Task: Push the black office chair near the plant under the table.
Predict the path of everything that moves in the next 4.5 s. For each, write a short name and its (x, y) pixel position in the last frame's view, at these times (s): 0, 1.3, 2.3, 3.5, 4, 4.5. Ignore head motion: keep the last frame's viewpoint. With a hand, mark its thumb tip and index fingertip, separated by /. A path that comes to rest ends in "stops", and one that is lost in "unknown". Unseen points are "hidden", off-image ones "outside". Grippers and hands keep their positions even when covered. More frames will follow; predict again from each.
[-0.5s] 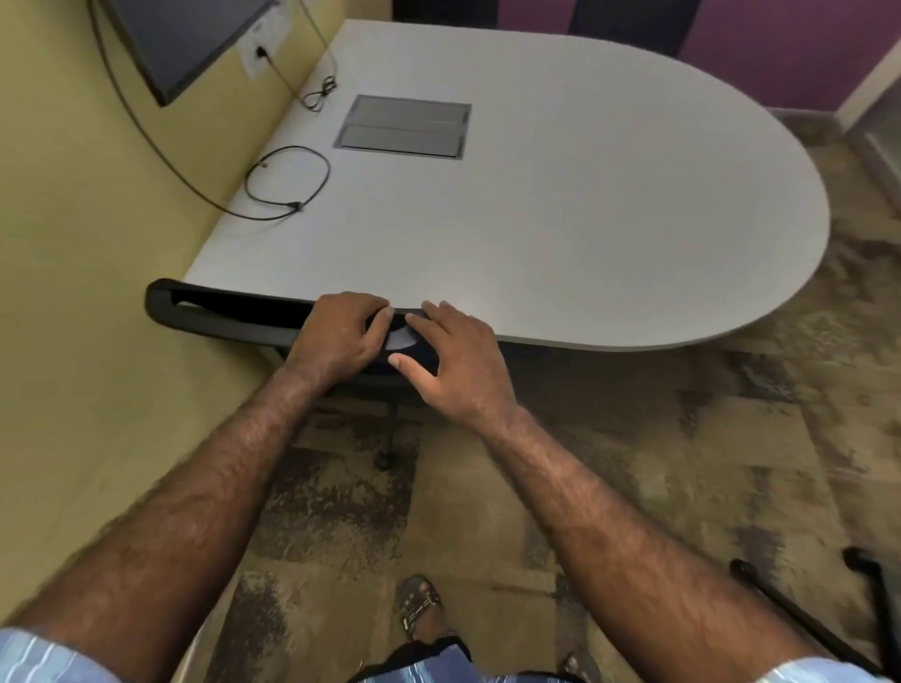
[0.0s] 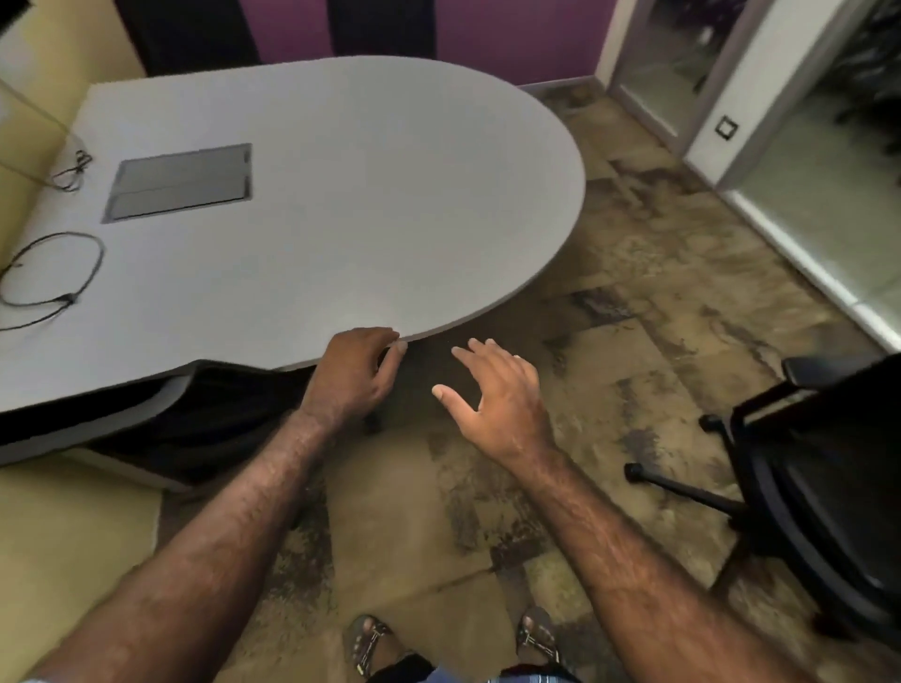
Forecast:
black office chair: (831, 493) (831, 493) (841, 508) (741, 451) (679, 421) (611, 403)
left hand: (403, 343)/(394, 348) outside outside outside/(834, 385) (811, 385)/(733, 367) (712, 378)/(647, 381)
right hand: (440, 385)/(459, 349) outside outside outside (861, 417)/(843, 408) (758, 399)/(741, 384)

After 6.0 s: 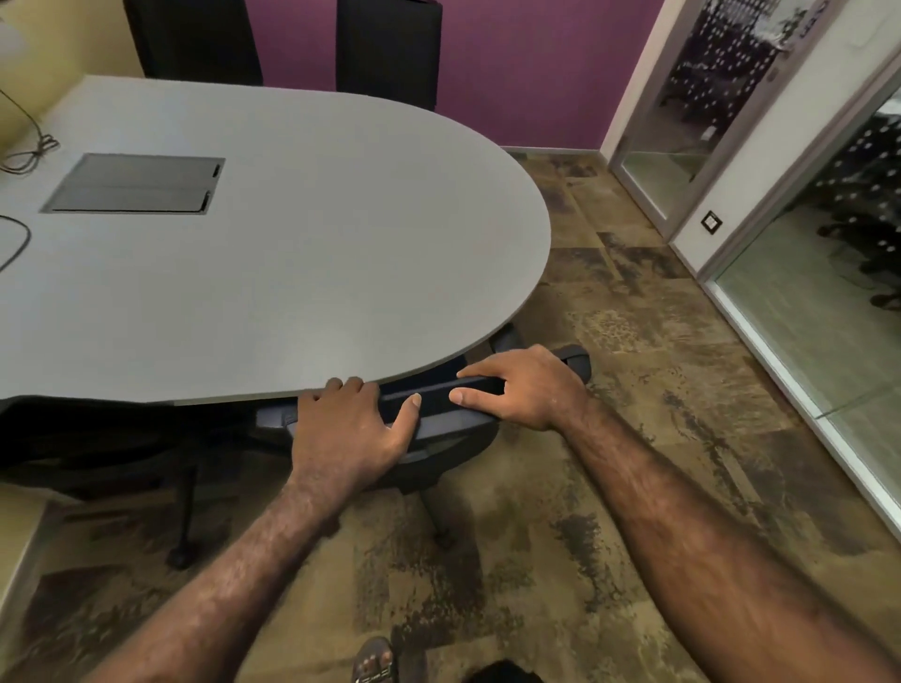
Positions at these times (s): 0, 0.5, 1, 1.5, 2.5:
black office chair: (422, 430) (433, 396) (464, 383) (453, 378) (486, 388)
left hand: (413, 398)/(372, 415) (401, 355)/(362, 380) (428, 345)/(391, 376) (388, 339)/(357, 361) (461, 338)/(413, 339)
right hand: (451, 383)/(457, 371) (438, 340)/(439, 337) (464, 327)/(458, 328) (437, 331)/(444, 333) (490, 335)/(478, 313)

